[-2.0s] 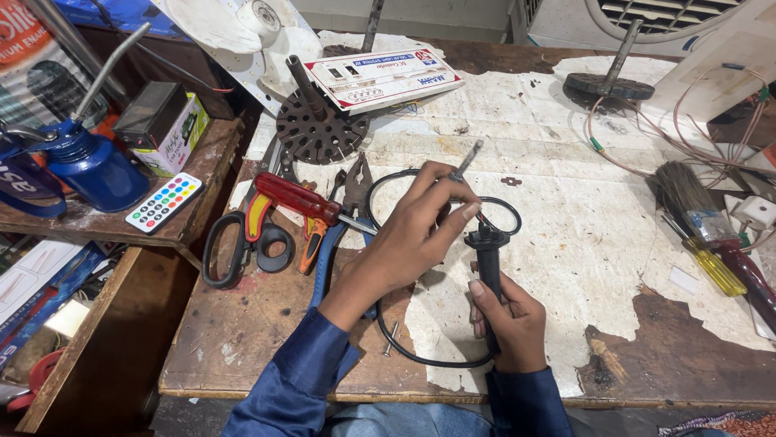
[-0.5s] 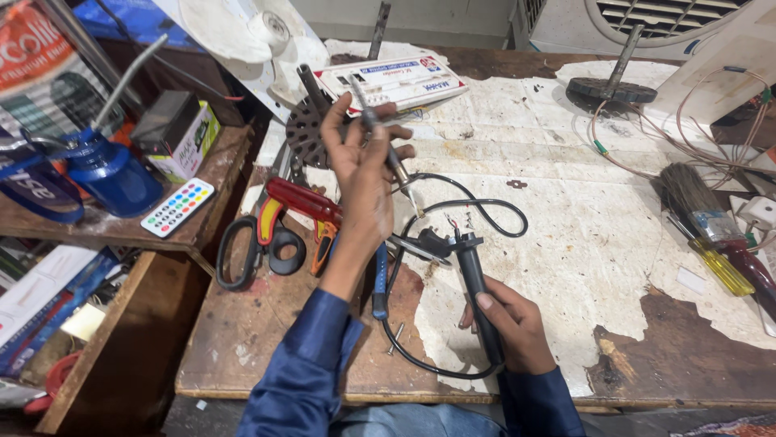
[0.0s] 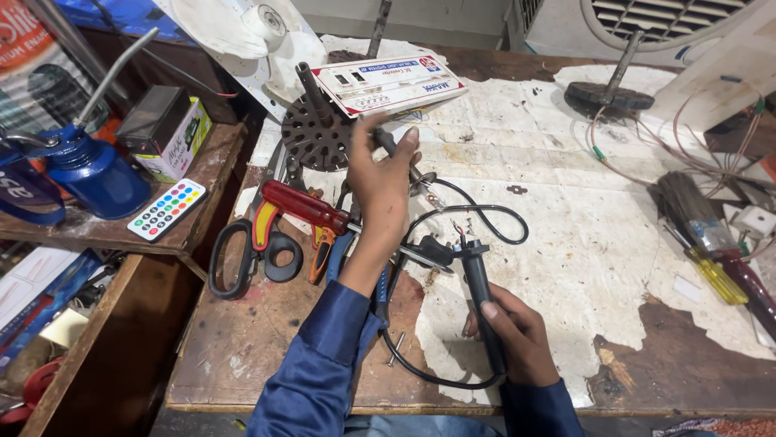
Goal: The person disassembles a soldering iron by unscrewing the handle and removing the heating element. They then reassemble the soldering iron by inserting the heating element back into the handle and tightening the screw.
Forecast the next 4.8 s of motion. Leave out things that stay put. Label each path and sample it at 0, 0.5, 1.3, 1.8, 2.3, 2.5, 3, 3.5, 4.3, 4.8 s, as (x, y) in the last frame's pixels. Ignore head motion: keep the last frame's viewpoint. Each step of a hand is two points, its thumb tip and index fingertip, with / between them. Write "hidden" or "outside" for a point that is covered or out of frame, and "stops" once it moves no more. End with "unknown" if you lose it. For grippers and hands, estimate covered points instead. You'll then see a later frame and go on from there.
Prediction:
metal soldering iron heating element: (394, 151) (394, 153) (398, 155) (405, 152) (417, 148) (416, 148) (417, 154) (417, 154) (428, 151) (415, 149)
left hand: (412, 137)/(387, 119) (393, 139)/(395, 120) (400, 141)/(400, 125) (404, 135)/(407, 117) (419, 132)/(422, 117) (420, 133)/(422, 119) (418, 137)/(421, 122) (420, 138)/(423, 125) (433, 139)/(438, 124) (418, 134)/(419, 120)

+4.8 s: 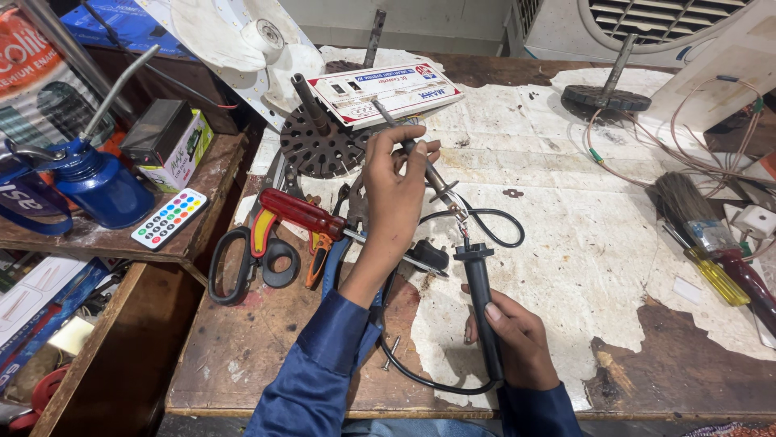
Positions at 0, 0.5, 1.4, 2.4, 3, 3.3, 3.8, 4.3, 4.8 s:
metal soldering iron heating element: (421, 160) (418, 161) (417, 163) (424, 162) (415, 175) (424, 189) (430, 197) (441, 195) (448, 194)
black soldering iron handle with cord: (481, 302) (481, 302) (481, 300) (479, 302) (481, 300) (498, 296) stops
left hand: (423, 147)/(424, 133) (417, 144)/(420, 132) (415, 144)/(417, 133) (428, 149)/(433, 139) (413, 153)/(413, 146) (420, 167)/(422, 160) (424, 175)/(438, 177) (432, 189)/(445, 165) (454, 197)/(464, 167)
right hand: (491, 308)/(466, 289) (491, 308)/(465, 290) (489, 307)/(467, 288) (487, 310)/(466, 290) (487, 306)/(468, 287) (498, 302)/(493, 279) stops

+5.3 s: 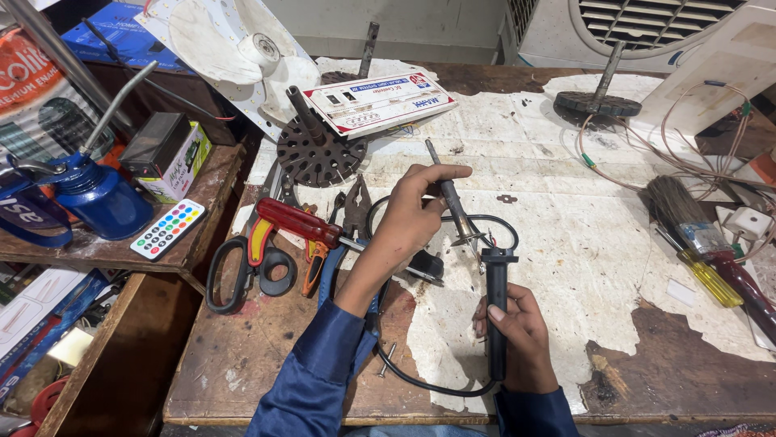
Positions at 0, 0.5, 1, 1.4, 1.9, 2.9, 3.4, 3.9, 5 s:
metal soldering iron heating element: (452, 200) (450, 193) (459, 188) (467, 190) (470, 200) (479, 213) (463, 221) (456, 220) hidden
black soldering iron handle with cord: (496, 306) (495, 306) (494, 306) (493, 306) (490, 307) (490, 303) (494, 292) (498, 293) (521, 330)
left hand: (437, 210)/(469, 174) (444, 201)/(467, 174) (444, 192)/(462, 166) (459, 195)/(473, 173) (453, 203)/(476, 181) (469, 211)/(484, 196) (455, 218)/(478, 196) (442, 217)/(478, 195) (389, 225)/(393, 222)
right hand: (494, 310)/(495, 289) (492, 309)/(493, 288) (491, 309)/(492, 289) (490, 311)/(492, 289) (487, 311)/(488, 288) (487, 308)/(489, 283) (488, 303)/(495, 267) (493, 310)/(500, 268) (496, 358)/(508, 320)

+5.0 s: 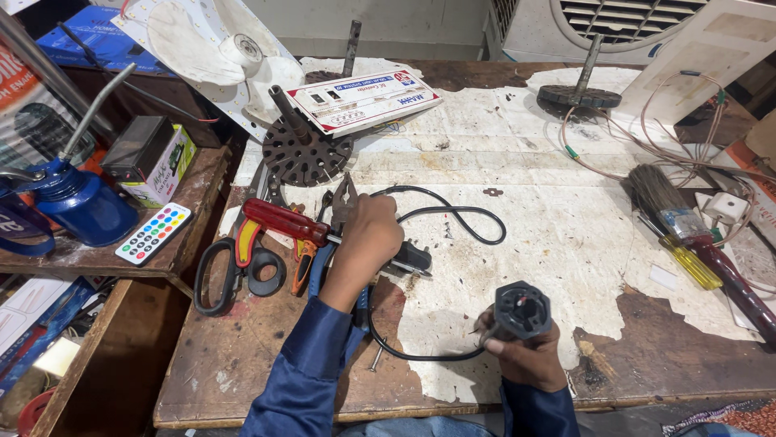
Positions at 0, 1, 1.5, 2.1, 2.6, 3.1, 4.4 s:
black soldering iron handle with cord: (515, 318) (518, 302) (505, 286) (482, 266) (479, 269) stops
left hand: (384, 223)/(388, 220) (499, 286)/(521, 252) (511, 254)/(511, 247) (466, 188)/(460, 190) (467, 190)/(469, 195) (475, 200)/(478, 178) (481, 194)/(469, 162)
right hand: (493, 347)/(502, 310) (495, 332)/(528, 346) (494, 321)/(519, 323) (486, 299)/(495, 273) (499, 294)/(483, 278) (501, 293)/(485, 279) (498, 301)/(483, 289)

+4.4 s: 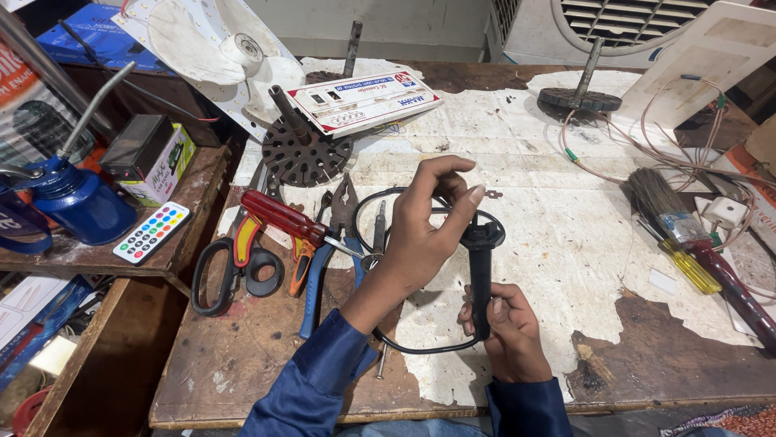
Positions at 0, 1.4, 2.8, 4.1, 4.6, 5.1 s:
black soldering iron handle with cord: (480, 274) (526, 272) (527, 252) (473, 224) (477, 223) (496, 237)
left hand: (477, 196)/(467, 166) (485, 209)/(482, 181) (514, 336)/(507, 220) (470, 195)/(399, 142) (471, 196)/(411, 143) (493, 207)/(440, 146)
right hand: (496, 301)/(481, 289) (518, 297)/(503, 271) (517, 290)/(521, 260) (490, 298)/(484, 268) (499, 292)/(482, 275) (511, 289)/(490, 272)

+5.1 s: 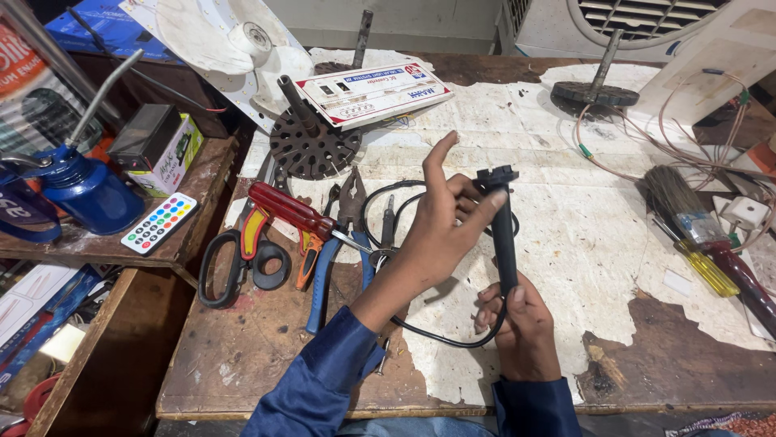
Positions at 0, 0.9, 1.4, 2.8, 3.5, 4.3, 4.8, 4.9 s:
metal soldering iron heating element: (388, 225) (391, 239) (392, 245) (391, 138) (424, 146) (429, 148) (434, 152) (439, 154)
black soldering iron handle with cord: (503, 231) (514, 240) (509, 243) (479, 258) (473, 259) (478, 256) stops
left hand: (501, 199)/(448, 134) (392, 229)/(377, 200) (397, 210)/(378, 180) (393, 150)/(318, 95) (430, 167)/(372, 90) (438, 170)/(385, 95) (442, 173)/(391, 99) (446, 180)/(395, 101)
right hand: (517, 285)/(495, 267) (513, 289)/(494, 273) (510, 291)/(491, 275) (498, 299)/(482, 276) (497, 300)/(481, 277) (498, 301)/(489, 274) (499, 302)/(488, 277) (499, 302)/(486, 280)

